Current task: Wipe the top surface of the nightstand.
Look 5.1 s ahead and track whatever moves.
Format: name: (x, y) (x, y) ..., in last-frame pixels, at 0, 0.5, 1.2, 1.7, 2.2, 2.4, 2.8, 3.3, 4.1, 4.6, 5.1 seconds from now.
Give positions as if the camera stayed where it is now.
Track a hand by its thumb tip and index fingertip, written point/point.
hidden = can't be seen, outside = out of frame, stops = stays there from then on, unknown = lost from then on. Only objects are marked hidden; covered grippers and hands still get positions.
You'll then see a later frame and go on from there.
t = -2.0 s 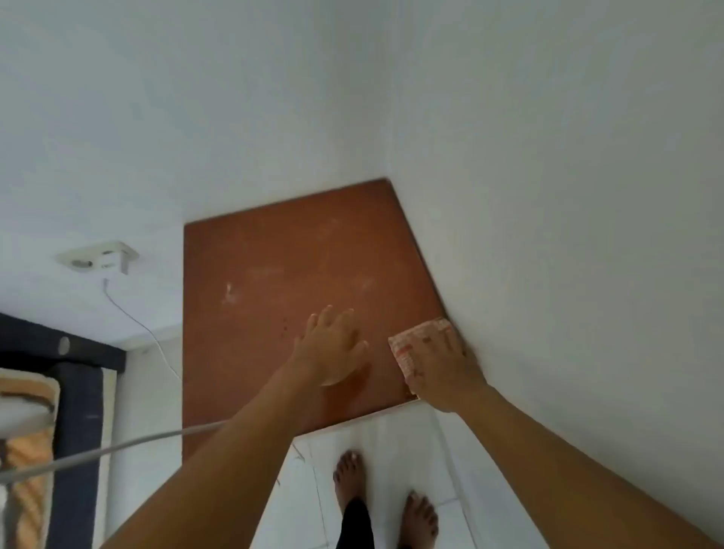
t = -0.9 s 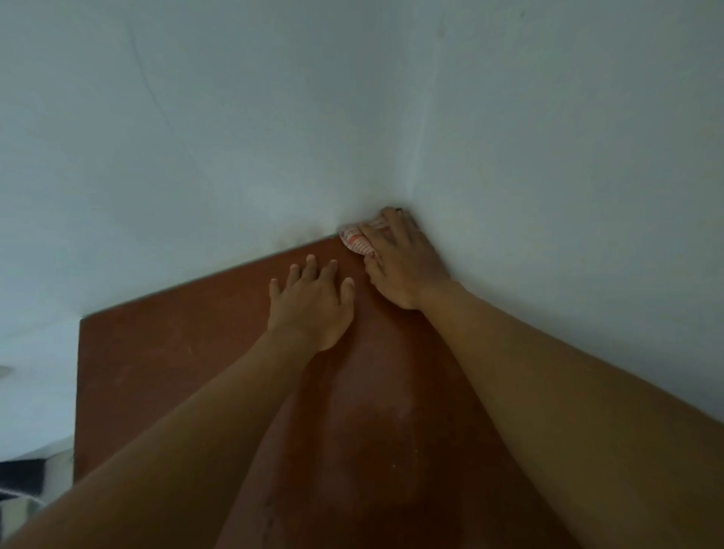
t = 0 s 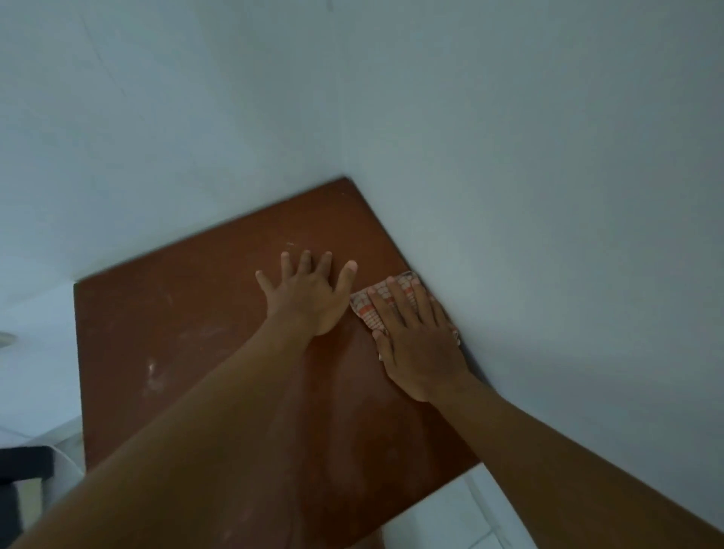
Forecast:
orange and white checked cloth: (390, 301) (463, 426) (314, 242) (282, 215) (291, 225) (309, 252) (357, 343) (425, 492) (227, 240) (232, 242) (259, 295)
left hand: (353, 265)/(328, 253) (361, 357)/(334, 326) (264, 265)/(252, 248) (238, 248)/(244, 235) (242, 247)/(245, 234) (254, 249)/(247, 239) (291, 329)/(281, 303) (323, 415)/(306, 372) (191, 291)/(191, 272) (198, 280)/(199, 264) (210, 286)/(209, 278)
right hand: (381, 333)/(382, 294) (477, 475)/(457, 425) (325, 270)/(317, 237) (265, 226)/(266, 209) (266, 245)/(263, 215) (280, 275)/(280, 244) (328, 368)/(327, 328) (465, 545)/(428, 500) (238, 254)/(227, 230) (222, 255)/(218, 225) (241, 323)/(247, 282)

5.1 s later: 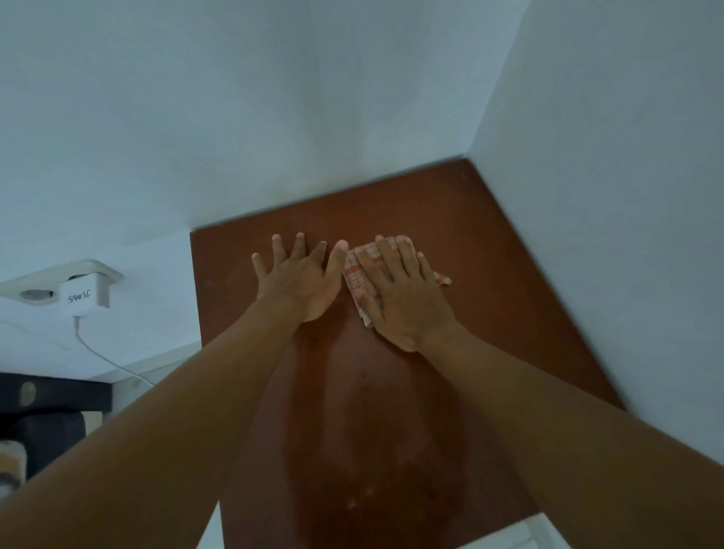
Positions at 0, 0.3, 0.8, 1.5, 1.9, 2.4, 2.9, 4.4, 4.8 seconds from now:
orange and white checked cloth: (382, 269) (429, 386) outside (282, 206) (296, 228) (315, 253) (373, 403) (237, 243) (247, 263)
left hand: (344, 253)/(328, 245) (379, 358)/(360, 325) (379, 483)/(348, 407) (250, 284)/(246, 261) (258, 265)/(256, 244) (262, 265)/(258, 247) (293, 387)/(280, 343) (217, 275)/(211, 251) (212, 274)/(212, 251)
right hand: (364, 295)/(368, 254) (412, 413)/(413, 361) outside (303, 222)/(297, 199) (283, 229)/(282, 210) (288, 271)/(293, 237) (343, 420)/(343, 371) (238, 246)/(239, 220) (241, 282)/(249, 242)

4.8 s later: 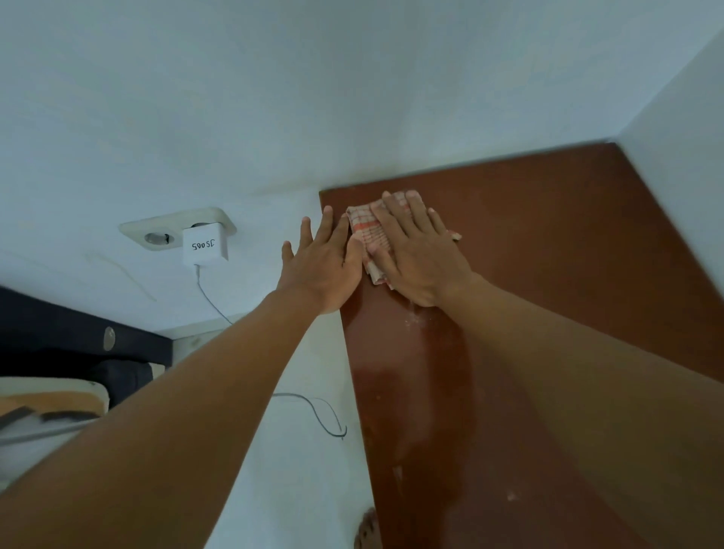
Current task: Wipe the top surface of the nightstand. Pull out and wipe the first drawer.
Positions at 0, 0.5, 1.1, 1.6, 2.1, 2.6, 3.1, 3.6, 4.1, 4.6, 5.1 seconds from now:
orange and white checked cloth: (382, 230) (453, 403) outside (357, 219) (374, 211) (379, 215) (406, 336) (454, 512) outside outside outside
left hand: (354, 236)/(344, 214) (399, 376)/(377, 334) (426, 491)/(394, 419) (332, 315)/(314, 279) (365, 213)/(344, 181) (390, 221)/(360, 192) (421, 342)/(380, 306) (471, 531)/(420, 478) outside outside outside
right hand: (378, 249)/(384, 208) (446, 432)/(438, 375) outside (386, 226)/(368, 199) (426, 229)/(415, 199) (429, 232)/(426, 202) (479, 349)/(460, 306) (485, 410)/(466, 356) (500, 464)/(478, 403) outside outside

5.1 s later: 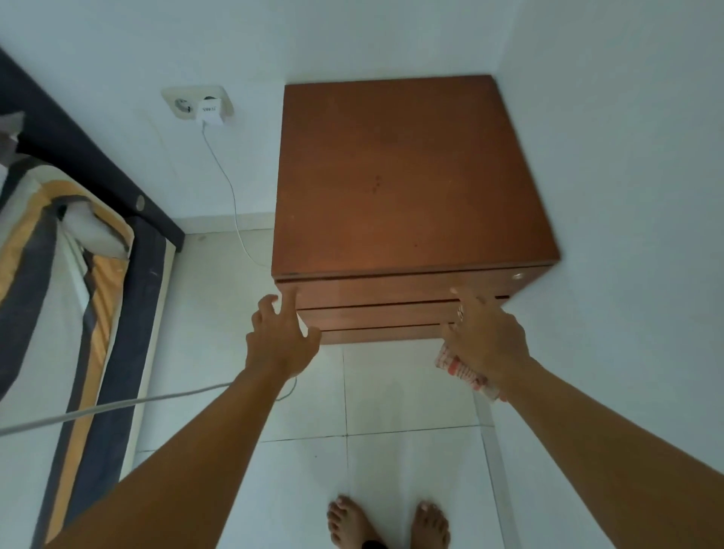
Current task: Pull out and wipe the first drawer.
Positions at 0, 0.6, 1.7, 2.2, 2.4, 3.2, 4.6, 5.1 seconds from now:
orange and white checked cloth: (464, 367) (435, 351) (442, 348) (329, 296) (298, 302) (386, 295) (540, 310) (403, 311)
wooden drawer with silver lock: (409, 289) (408, 289) (415, 301) (425, 306) (415, 307) stops
left hand: (316, 329)/(295, 294) (325, 316)/(301, 264) (313, 288)/(303, 255) (285, 329)/(282, 290) (280, 326)/(288, 293) (325, 312)/(294, 288) (353, 316)/(321, 281) (313, 319)/(296, 285)
right hand: (448, 318)/(454, 295) (428, 314)/(436, 269) (423, 314)/(438, 268) (344, 272)/(336, 259) (307, 289)/(302, 282) (406, 308)/(400, 278) (573, 318)/(578, 317) (392, 305)/(407, 282)

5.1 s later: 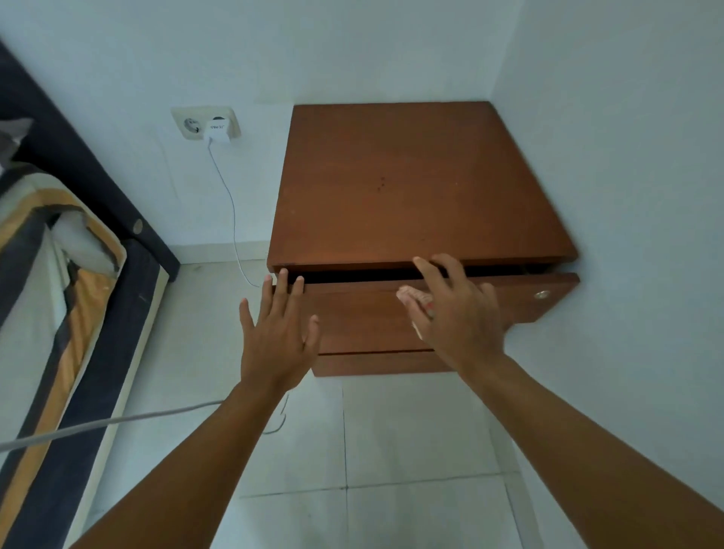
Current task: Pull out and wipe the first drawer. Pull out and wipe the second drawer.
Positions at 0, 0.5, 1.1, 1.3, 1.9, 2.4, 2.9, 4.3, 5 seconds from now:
orange and white checked cloth: (417, 302) (348, 285) (530, 279) (457, 289) (488, 284) (406, 297) (481, 299) (518, 310) (437, 346)
wooden drawer with silver lock: (413, 315) (413, 315) (413, 315) (413, 315) (413, 315) (429, 318) (425, 302) stops
plain wooden drawer: (396, 362) (396, 362) (396, 362) (396, 362) (396, 362) (396, 362) (396, 362) (396, 362) (413, 346)
left hand: (314, 316)/(297, 279) (309, 320)/(295, 283) (317, 326)/(295, 281) (319, 327)/(296, 281) (326, 328)/(305, 286) (329, 328)/(307, 285) (332, 322)/(307, 282) (342, 350)/(310, 317) (334, 343)/(309, 316)
right hand: (405, 294)/(420, 270) (354, 301)/(352, 277) (543, 283)/(530, 271) (471, 301)/(456, 280) (467, 302)/(492, 273) (419, 321)/(408, 299) (465, 314)/(491, 291) (516, 330)/(522, 308) (435, 341)/(451, 315)

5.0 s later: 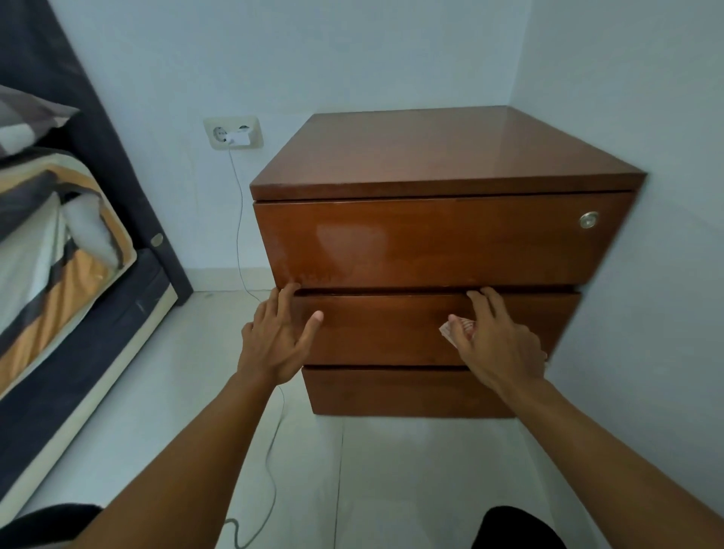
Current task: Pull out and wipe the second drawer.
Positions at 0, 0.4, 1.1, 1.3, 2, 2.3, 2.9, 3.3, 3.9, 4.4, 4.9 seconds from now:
orange and white checked cloth: (457, 331) (457, 332) (456, 328) (409, 296) (297, 318) (356, 312) (526, 301) (447, 309) (530, 295) (380, 316) (545, 303)
plain wooden drawer: (424, 329) (427, 329) (428, 342) (422, 342) (422, 342) (422, 342) (422, 342) (422, 342) (422, 342) (422, 342) (413, 343)
left hand: (319, 311)/(295, 285) (316, 324)/(293, 285) (312, 324)/(294, 283) (311, 328)/(287, 283) (284, 324)/(291, 299) (312, 320)/(302, 294) (309, 327)/(297, 294) (308, 327)/(297, 295) (311, 322)/(297, 294) (310, 320)/(302, 293) (316, 328)/(304, 294)
right hand: (452, 319)/(474, 291) (442, 320)/(467, 286) (434, 315)/(465, 286) (396, 293)/(414, 272) (297, 331)/(306, 304) (374, 329)/(371, 300) (554, 316)/(544, 300) (470, 327)/(460, 302) (550, 302)/(534, 284) (381, 339)/(389, 300) (546, 321)/(558, 292)

